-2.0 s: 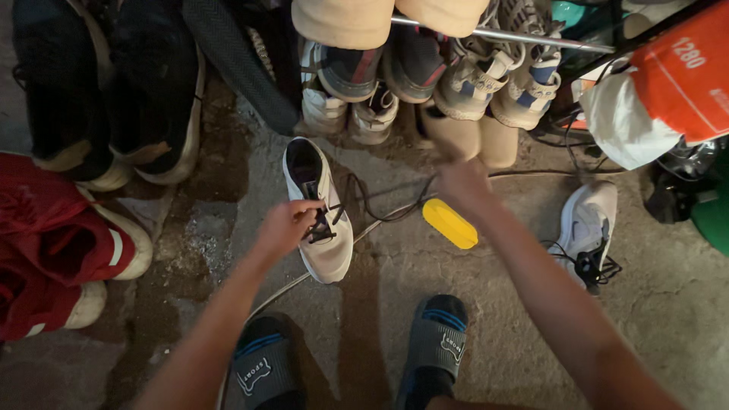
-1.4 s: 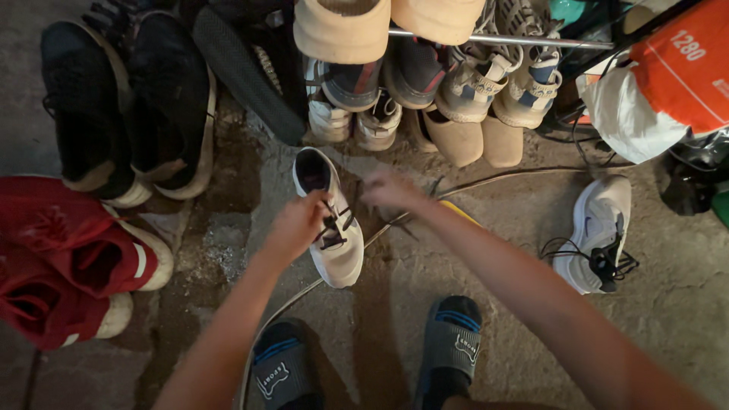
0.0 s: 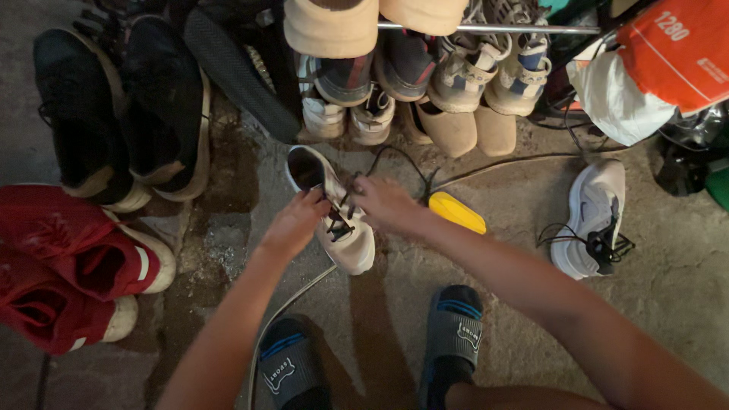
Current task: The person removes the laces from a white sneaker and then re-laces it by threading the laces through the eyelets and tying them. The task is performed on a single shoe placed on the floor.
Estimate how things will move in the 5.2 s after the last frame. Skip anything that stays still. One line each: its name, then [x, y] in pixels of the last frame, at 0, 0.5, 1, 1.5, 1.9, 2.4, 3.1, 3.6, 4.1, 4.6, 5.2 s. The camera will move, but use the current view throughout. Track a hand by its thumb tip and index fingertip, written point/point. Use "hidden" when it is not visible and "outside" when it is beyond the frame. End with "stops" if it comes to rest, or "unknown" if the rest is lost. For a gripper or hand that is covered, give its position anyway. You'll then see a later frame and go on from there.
black shoelace: [343, 216] [348, 213] [355, 230] [320, 230] [318, 228] [317, 232] [307, 231] [332, 222] [341, 230] [337, 228] [341, 233]
left hand: [314, 220]/[328, 207] [326, 225]/[327, 210] [311, 209]/[324, 220] [288, 238]/[280, 237] [293, 244]/[287, 244] [270, 213]/[271, 199] [227, 223]/[212, 227] [293, 227]/[293, 213] [325, 232]/[304, 218] [328, 228]/[315, 225] [328, 227]/[316, 229]
right hand: [358, 223]/[352, 203] [365, 215]/[363, 208] [336, 232]/[314, 235] [342, 203]/[318, 205] [342, 168]/[334, 178] [323, 180]/[313, 184] [324, 149]/[320, 157] [445, 111]/[435, 104] [350, 220]/[350, 214] [338, 223]/[342, 222] [341, 224]/[343, 221]

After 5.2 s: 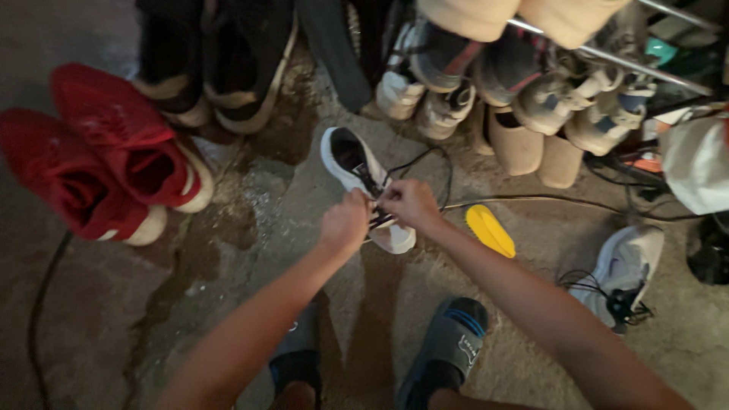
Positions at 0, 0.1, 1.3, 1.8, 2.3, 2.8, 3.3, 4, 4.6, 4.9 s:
left hand: [369, 204]/[356, 202] [369, 205]/[358, 202] [362, 205]/[360, 205] [362, 208]/[359, 207] [358, 205]/[356, 202] [353, 209]/[358, 197] [223, 191]/[218, 183] [342, 208]/[337, 205] [342, 218]/[335, 195] [353, 209]/[344, 207]
right hand: [383, 204]/[384, 202] [382, 205]/[384, 201] [366, 209]/[374, 206] [367, 208]/[374, 206] [368, 207]/[372, 201] [370, 203]/[372, 200] [389, 188]/[385, 176] [376, 235]/[398, 178] [384, 216]/[388, 175] [384, 216]/[378, 204]

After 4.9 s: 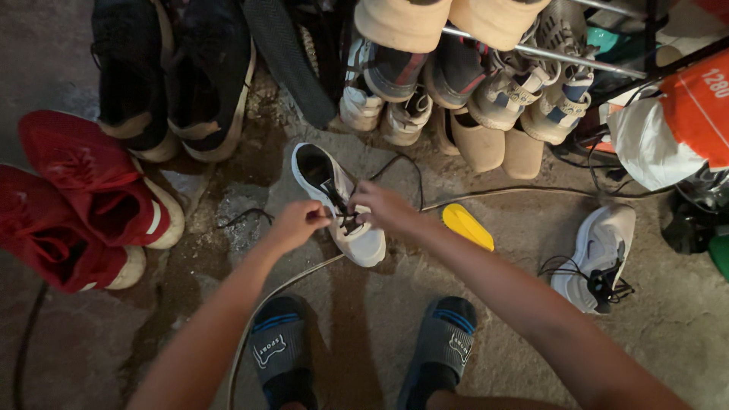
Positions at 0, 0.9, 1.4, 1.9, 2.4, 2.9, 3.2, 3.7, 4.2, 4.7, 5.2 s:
left hand: [328, 221]/[319, 220] [331, 214]/[326, 212] [331, 213]/[327, 210] [327, 215]/[320, 219] [324, 215]/[319, 220] [322, 219]/[315, 223] [319, 219]/[314, 224] [331, 213]/[325, 204] [318, 213]/[318, 199] [324, 217]/[330, 213] [330, 206]/[334, 220]
right hand: [359, 224]/[352, 214] [361, 227]/[358, 209] [356, 215]/[353, 211] [358, 211]/[354, 207] [356, 220]/[350, 215] [345, 223]/[344, 213] [342, 202]/[341, 198] [366, 207]/[352, 209] [355, 221]/[356, 209] [345, 220]/[350, 214] [350, 222]/[347, 216]

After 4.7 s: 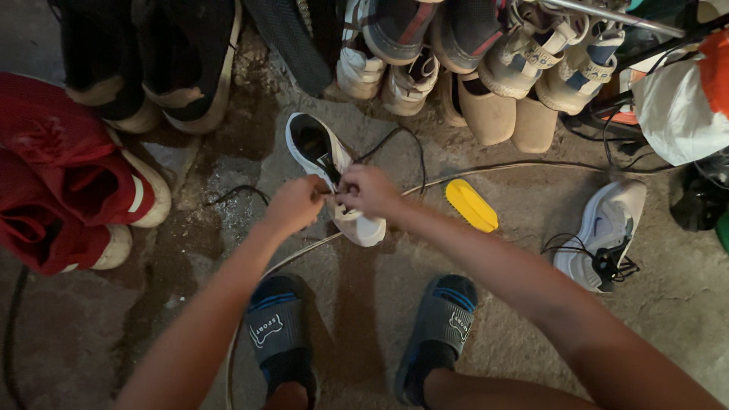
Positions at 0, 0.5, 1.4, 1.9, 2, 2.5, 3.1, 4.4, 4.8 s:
right hand: [340, 200]/[345, 193] [346, 203]/[342, 197] [342, 193]/[351, 195] [339, 193]/[342, 191] [338, 192]/[341, 189] [339, 192]/[339, 188] [337, 191]/[337, 184] [353, 187]/[355, 174] [350, 198]/[356, 192]

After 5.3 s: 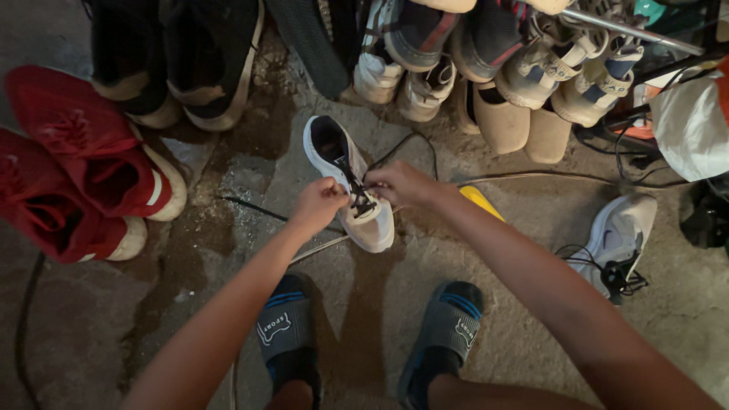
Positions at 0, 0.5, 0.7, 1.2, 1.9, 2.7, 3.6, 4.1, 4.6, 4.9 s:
white sneaker: [349, 184] [351, 185] [353, 186] [353, 185] [352, 185] [362, 192] [356, 187] [353, 184] [355, 187] [343, 190]
left hand: [346, 200]/[338, 201] [334, 189]/[327, 165] [342, 178]/[333, 153] [332, 180]/[327, 165] [328, 195]/[330, 166] [322, 130]/[327, 132] [354, 183]/[350, 176] [339, 189]/[337, 180] [342, 199]/[345, 192] [340, 190]/[333, 188]
right hand: [372, 193]/[368, 189] [375, 179]/[341, 166] [352, 180]/[343, 169] [360, 168]/[355, 159] [364, 173]/[352, 150] [342, 266]/[334, 265] [356, 180]/[364, 159] [357, 179]/[339, 158] [350, 176]/[346, 167] [349, 175]/[342, 167]

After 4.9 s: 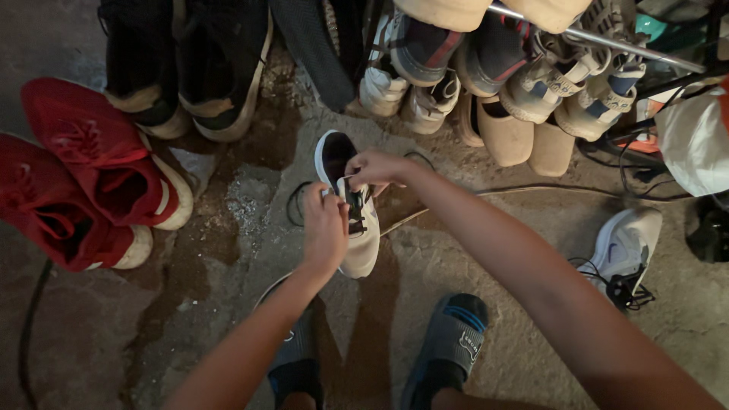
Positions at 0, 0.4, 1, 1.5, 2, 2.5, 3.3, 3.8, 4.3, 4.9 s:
left hand: [344, 204]/[338, 203] [342, 216]/[338, 204] [332, 215]/[341, 196] [344, 210]/[345, 202] [343, 217]/[343, 209] [343, 219]/[342, 214] [339, 217]/[341, 206] [338, 209]/[341, 200] [355, 220]/[359, 207] [340, 217]/[338, 213]
right hand: [354, 189]/[347, 181] [352, 189]/[347, 181] [349, 192]/[347, 184] [360, 203]/[355, 200] [357, 201]/[349, 193] [355, 198]/[348, 190] [360, 196]/[350, 190] [357, 201]/[353, 194] [360, 199]/[352, 191] [362, 216]/[361, 198]

